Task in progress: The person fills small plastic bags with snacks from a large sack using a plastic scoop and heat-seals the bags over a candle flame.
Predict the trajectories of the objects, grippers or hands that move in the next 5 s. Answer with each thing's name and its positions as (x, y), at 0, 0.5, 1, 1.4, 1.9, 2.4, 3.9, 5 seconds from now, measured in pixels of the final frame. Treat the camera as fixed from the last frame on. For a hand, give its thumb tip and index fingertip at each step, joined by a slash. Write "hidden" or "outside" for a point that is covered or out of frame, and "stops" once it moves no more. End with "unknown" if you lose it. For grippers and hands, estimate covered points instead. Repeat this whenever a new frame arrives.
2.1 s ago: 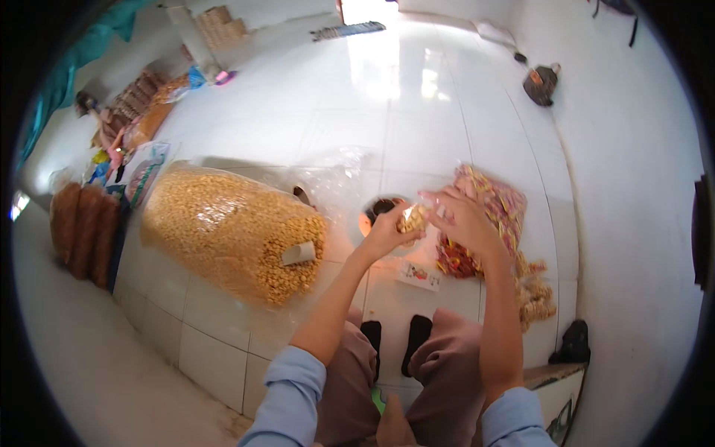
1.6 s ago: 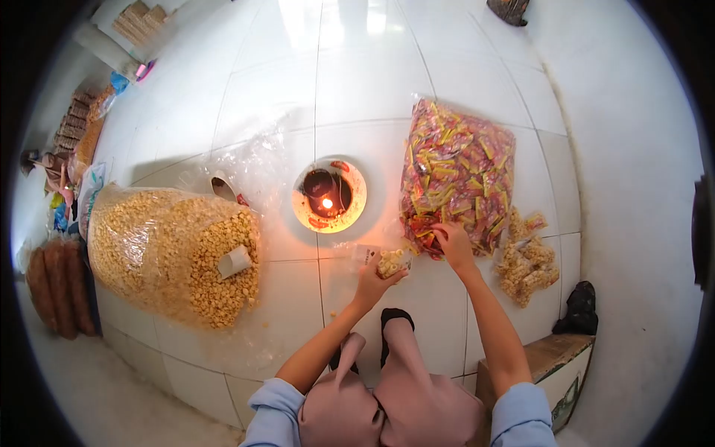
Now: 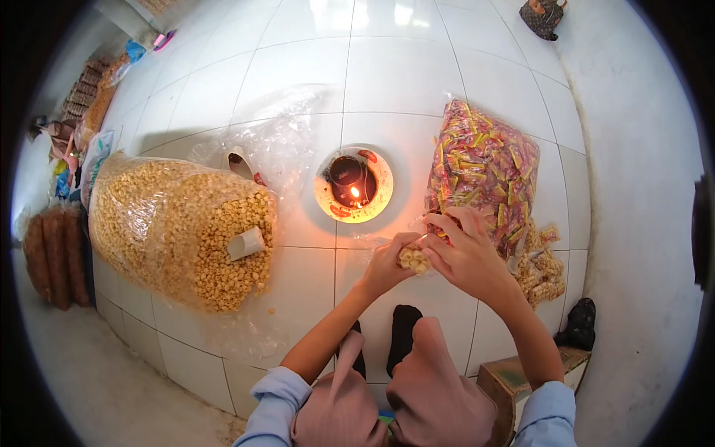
small clear plastic snack bag: (414, 259) (413, 260) (209, 288) (225, 280) (220, 287) (217, 277) (206, 270) (237, 270)
left hand: (424, 268)/(417, 238) (421, 260)/(419, 233) (242, 296)/(233, 258) (240, 277)/(226, 274) (227, 281)/(215, 280) (224, 272)/(211, 272) (216, 264)/(202, 265) (221, 259)/(226, 261)
right hand: (429, 256)/(433, 245) (425, 252)/(433, 230) (189, 289)/(195, 267) (221, 268)/(226, 261) (247, 234)/(228, 225) (242, 244)/(223, 224) (245, 254)/(226, 235) (225, 253)/(234, 255)

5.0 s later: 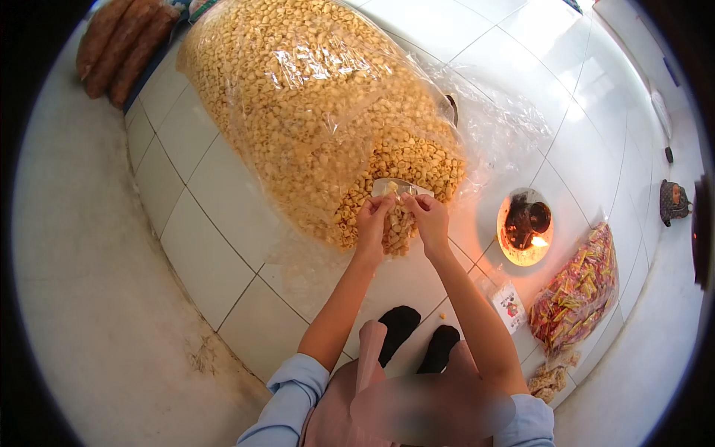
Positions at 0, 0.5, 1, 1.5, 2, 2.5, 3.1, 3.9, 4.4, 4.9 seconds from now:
small clear plastic snack bag: (399, 222) (398, 224) (401, 226) (400, 228) (416, 220) (651, 364) (642, 399) (644, 398) (640, 393) (643, 387)
left hand: (389, 196)/(389, 201) (384, 192)/(386, 195) (390, 193)/(388, 195) (393, 197)/(389, 195) (396, 180)/(401, 180) (684, 317)/(684, 293) unknown
right hand: (404, 196)/(405, 203) (400, 195)/(399, 199) (406, 198)/(405, 201) (405, 196)/(404, 200) (429, 186)/(434, 181) unknown

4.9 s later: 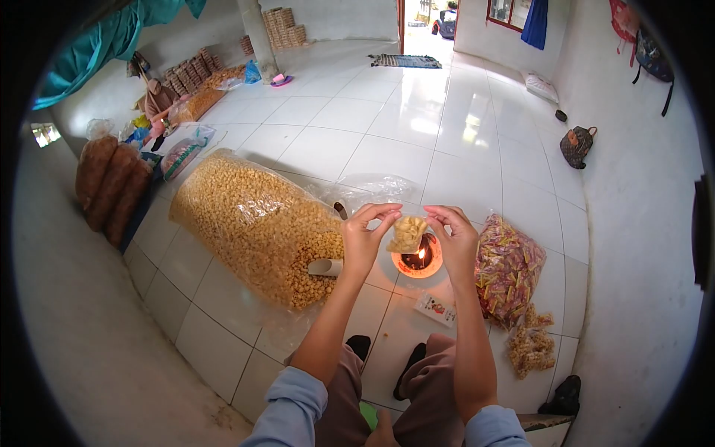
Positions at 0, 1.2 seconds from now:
small clear plastic snack bag: (408, 232) (406, 249)
left hand: (397, 215)/(397, 205) (402, 229)/(401, 223)
right hand: (430, 219)/(430, 207) (420, 226)/(419, 225)

